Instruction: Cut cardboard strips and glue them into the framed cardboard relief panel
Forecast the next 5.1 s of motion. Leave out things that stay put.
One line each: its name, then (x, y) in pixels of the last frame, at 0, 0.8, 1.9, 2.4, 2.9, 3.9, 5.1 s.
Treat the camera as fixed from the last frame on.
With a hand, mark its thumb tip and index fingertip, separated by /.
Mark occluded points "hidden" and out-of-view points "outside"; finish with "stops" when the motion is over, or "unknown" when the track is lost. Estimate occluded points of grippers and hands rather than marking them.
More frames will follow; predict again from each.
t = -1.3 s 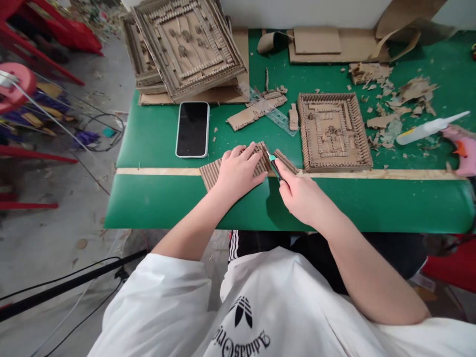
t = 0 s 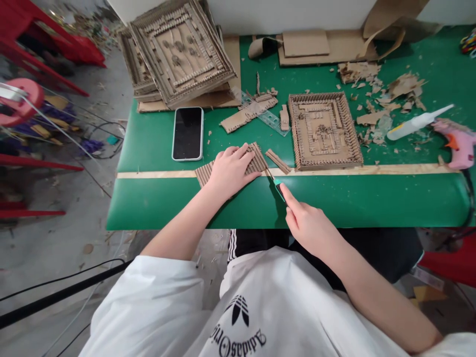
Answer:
black and teal utility knife: (280, 188) (278, 150) (270, 149) (269, 150) (266, 146) (264, 145) (266, 154)
corrugated cardboard sheet: (228, 168) (213, 140) (216, 144) stops
left hand: (258, 173)/(253, 155) (245, 127)/(239, 128) (246, 132)/(242, 133) (247, 131)/(243, 133) (247, 132)/(243, 133) (247, 133)/(244, 134) (247, 132)/(240, 134)
right hand: (290, 210)/(282, 184) (284, 173)/(280, 142) (277, 171)/(270, 141) (276, 171)/(269, 142) (274, 168)/(267, 139) (271, 168)/(266, 139) (273, 177)/(268, 150)

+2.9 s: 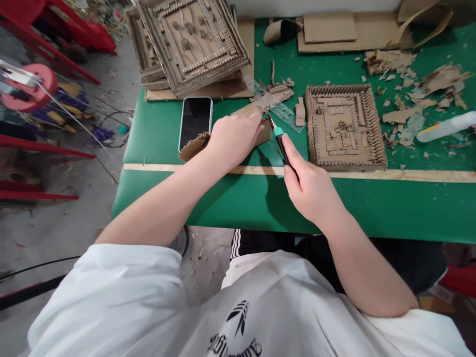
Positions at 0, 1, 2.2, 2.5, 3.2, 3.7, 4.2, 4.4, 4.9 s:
black and teal utility knife: (281, 143) (279, 141) (279, 152) (279, 148) (280, 155) (278, 151) (275, 156) (275, 157) (296, 163)
corrugated cardboard sheet: (225, 139) (225, 140) (223, 142) (222, 140) (223, 142) (222, 141) (221, 141) (220, 141) (211, 143)
right hand: (288, 168)/(282, 135) (285, 168)/(280, 135) (285, 177)/(281, 147) (285, 173)/(279, 143) (286, 176)/(280, 148) (285, 174)/(278, 146) (282, 178)/(277, 152) (283, 182)/(278, 156) (304, 186)/(300, 156)

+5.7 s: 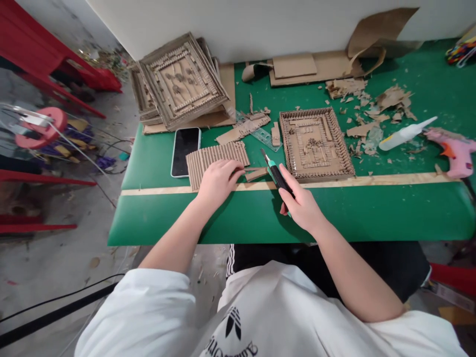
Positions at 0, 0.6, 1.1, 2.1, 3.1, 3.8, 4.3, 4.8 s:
black and teal utility knife: (277, 175) (288, 153) (280, 170) (290, 171) (283, 162) (262, 190) (301, 185) (301, 185)
thin cardboard strip: (251, 172) (245, 159) (255, 171) (271, 190) (240, 174) (267, 168) (305, 158) (319, 162)
left hand: (243, 169)/(244, 169) (240, 164)/(240, 156) (253, 174)/(256, 167) (273, 182)/(275, 187) (240, 149)/(242, 158) (262, 144)/(254, 148) (303, 156)/(300, 149) (306, 170)/(313, 165)
right hand: (281, 189)/(280, 165) (283, 173)/(290, 145) (278, 187)/(279, 162) (278, 182)/(279, 173) (273, 173)/(279, 161) (270, 198)/(266, 185) (299, 172)/(293, 173) (318, 170)/(316, 163)

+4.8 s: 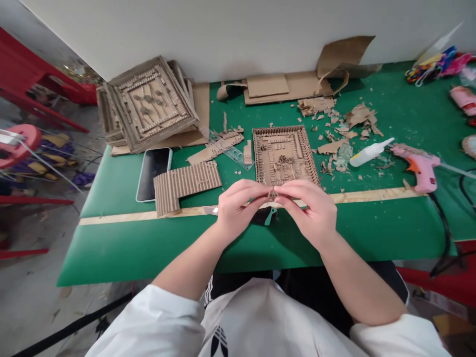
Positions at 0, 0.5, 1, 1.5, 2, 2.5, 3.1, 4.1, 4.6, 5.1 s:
left hand: (268, 196)/(273, 193) (269, 193)/(272, 191) (268, 196)/(274, 193) (267, 193)/(272, 187) (269, 196)/(274, 195) (268, 193)/(269, 191) (270, 197)/(272, 196) (271, 196)/(274, 195) (272, 196)/(272, 201) (276, 197)/(272, 203)
right hand: (277, 198)/(274, 191) (277, 194)/(272, 190) (278, 194)/(273, 193) (280, 193)/(277, 190) (279, 194)/(273, 196) (282, 193)/(278, 188) (281, 193)/(278, 196) (279, 193)/(276, 192) (285, 188)/(283, 193) (287, 182)/(280, 186)

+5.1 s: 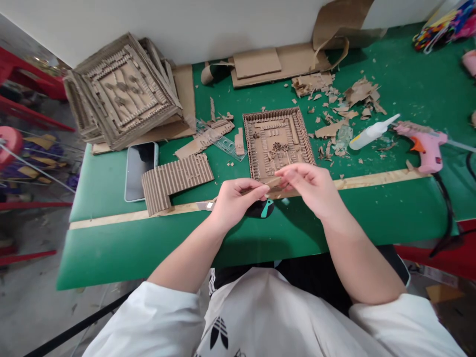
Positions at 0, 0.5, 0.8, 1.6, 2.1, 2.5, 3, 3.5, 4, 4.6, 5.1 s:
thin cardboard strip: (274, 182) (274, 182) (277, 178) (276, 196) (273, 194) (275, 198) (277, 197) (282, 190) (284, 181) (262, 144) (258, 152)
left hand: (270, 188)/(267, 195) (268, 186)/(265, 190) (263, 182)/(263, 189) (270, 195)/(275, 198) (271, 196)/(272, 199) (271, 201)/(275, 207) (272, 200)/(280, 204) (271, 200)/(284, 188) (267, 190)/(278, 190) (243, 168)/(249, 171) (270, 189)/(262, 169)
right hand: (281, 171)/(275, 176) (279, 172)/(282, 181) (286, 165)/(287, 172) (277, 188)/(274, 193) (274, 194)/(272, 193) (276, 196)/(276, 199) (282, 195)/(276, 193) (292, 186)/(286, 181) (291, 173)/(286, 166) (266, 124)/(256, 120) (257, 141)/(252, 139)

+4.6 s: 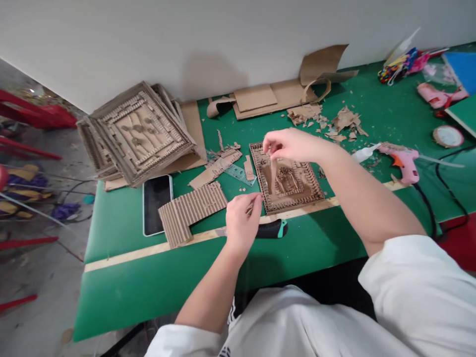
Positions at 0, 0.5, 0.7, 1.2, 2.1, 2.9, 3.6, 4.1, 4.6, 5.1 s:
thin cardboard strip: (273, 174) (268, 179) (268, 179) (269, 178) (269, 187) (265, 194) (262, 204) (284, 217) (283, 215) (268, 181)
left hand: (260, 197)/(264, 198) (283, 211)/(273, 193) (284, 211)/(273, 191) (277, 206)/(271, 195) (247, 195)/(252, 184) (263, 200)/(268, 195) (262, 204)/(266, 208) (284, 217)/(284, 227) (278, 208)/(278, 215) (259, 195)/(262, 190)
right hand: (275, 157)/(265, 152) (266, 168)/(261, 167) (267, 164)/(264, 163) (313, 171)/(305, 169) (270, 179)/(268, 173) (274, 183)/(276, 181) (269, 200)/(267, 202) (294, 223)/(287, 217) (295, 216)/(291, 218) (267, 165)/(271, 170)

